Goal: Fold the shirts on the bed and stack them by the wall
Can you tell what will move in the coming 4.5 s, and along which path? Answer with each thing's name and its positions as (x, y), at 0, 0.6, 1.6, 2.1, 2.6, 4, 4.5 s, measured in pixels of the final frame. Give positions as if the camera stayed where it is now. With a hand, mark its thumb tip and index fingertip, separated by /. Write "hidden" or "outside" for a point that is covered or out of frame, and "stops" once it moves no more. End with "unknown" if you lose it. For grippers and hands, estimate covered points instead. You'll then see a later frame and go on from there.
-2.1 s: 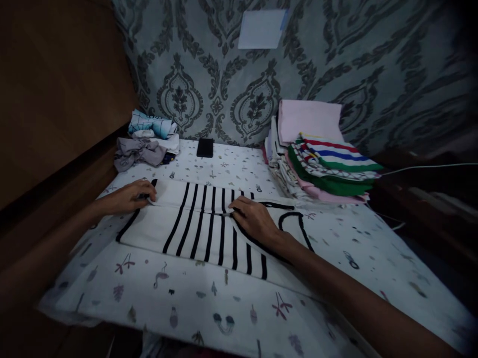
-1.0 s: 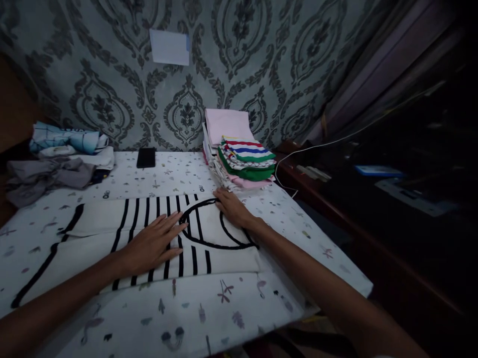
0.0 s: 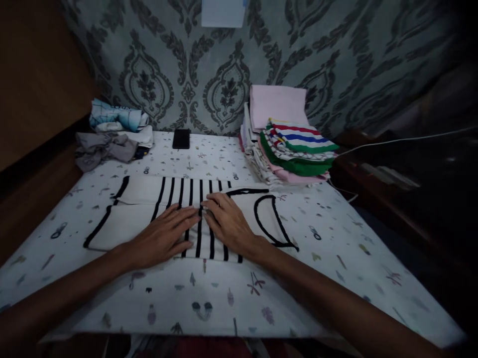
white top with black stripes: (194, 219) (195, 219) (185, 218) (189, 219) (205, 220) (228, 224) (223, 223)
left hand: (191, 241)/(202, 219) (142, 223)/(134, 196) (140, 175)/(131, 172) (134, 174)/(124, 180) (166, 174)/(158, 173) (195, 197)/(199, 184) (193, 221)/(196, 198)
right hand: (206, 214)/(200, 207) (195, 226)/(194, 203) (194, 228)/(196, 205) (202, 227)/(201, 206) (197, 188)/(182, 186) (184, 213)/(192, 192) (193, 215)/(193, 198)

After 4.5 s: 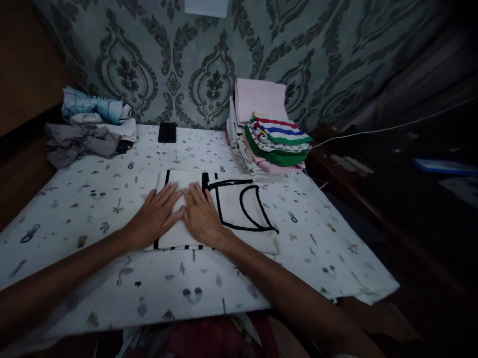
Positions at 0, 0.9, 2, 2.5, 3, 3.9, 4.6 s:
white top with black stripes: (211, 213) (249, 211) (234, 212) (245, 210) (262, 235) (285, 201) (281, 199)
left hand: (181, 212)/(183, 190) (263, 202)/(260, 189) (227, 172)/(219, 161) (261, 215)/(241, 191) (281, 243)/(267, 203) (282, 184)/(272, 181) (262, 185)/(253, 175)
right hand: (181, 206)/(181, 190) (277, 181)/(257, 179) (258, 216)/(256, 197) (269, 202)/(267, 190) (326, 206)/(283, 196) (330, 198)/(334, 199) (303, 194)/(302, 185)

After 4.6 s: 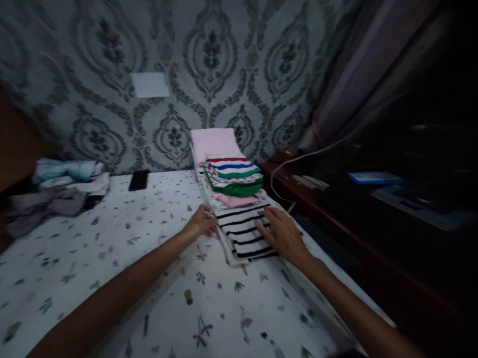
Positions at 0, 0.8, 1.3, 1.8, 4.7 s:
white top with black stripes: (245, 232) (257, 227) stops
white T-shirt with plaid letters: (88, 185) (87, 183) (76, 187) (97, 244) (92, 310)
left hand: (219, 222)/(211, 213) (92, 192)/(91, 187) (63, 191)/(63, 193) (89, 239)/(105, 241) (22, 296)/(52, 273)
right hand: (257, 225)/(257, 215) (246, 231)/(235, 229) (250, 224)/(240, 225) (230, 223)/(232, 218) (186, 303)/(182, 277)

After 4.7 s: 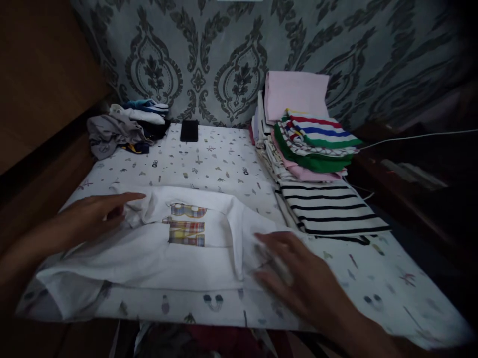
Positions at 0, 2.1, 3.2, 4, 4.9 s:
white T-shirt with plaid letters: (187, 244) (193, 233) (192, 222) (194, 221) (192, 218)
left hand: (122, 216)/(136, 203) (115, 183)/(103, 187) (92, 193)/(91, 189) (154, 159)/(150, 153) (184, 287)/(207, 261)
right hand: (270, 263)/(261, 238) (265, 323)/(250, 309) (117, 290)/(112, 285) (245, 165)/(243, 160) (266, 243)/(258, 219)

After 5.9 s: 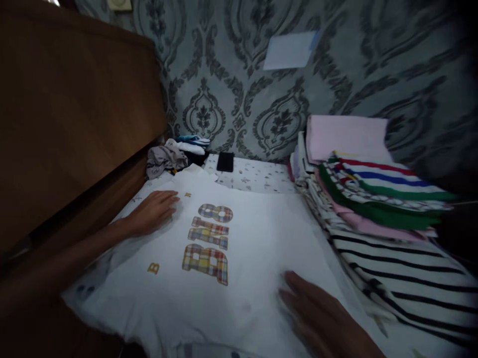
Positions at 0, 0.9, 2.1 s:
white T-shirt with plaid letters: (224, 254) (223, 256) (222, 265)
left hand: (173, 208)/(180, 200) (170, 193)/(170, 194) (167, 189)/(160, 193)
right hand: (304, 321)/(284, 290) (303, 224)/(296, 228) (316, 270)/(304, 264)

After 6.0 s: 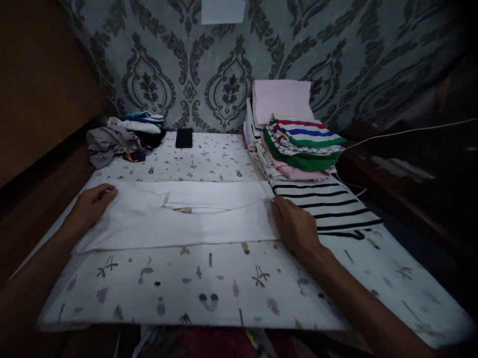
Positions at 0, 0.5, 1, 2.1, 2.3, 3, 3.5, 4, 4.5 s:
white T-shirt with plaid letters: (188, 213) (187, 217) (185, 213) (191, 210) (191, 209) (196, 215) (174, 212) (188, 215) (195, 215)
left hand: (121, 193)/(117, 194) (124, 190)/(112, 201) (89, 208)/(81, 223) (92, 218)/(88, 225) (91, 217)/(87, 225) (115, 199)/(117, 181) (235, 209)/(231, 209) (266, 207)/(266, 208) (273, 209)/(269, 206)
right hand: (273, 204)/(271, 206) (256, 202)/(255, 195) (131, 229)/(126, 213) (138, 197)/(140, 197) (139, 193)/(139, 196) (149, 206)/(140, 199) (283, 239)/(272, 230) (302, 242)/(296, 242) (314, 247)/(308, 248)

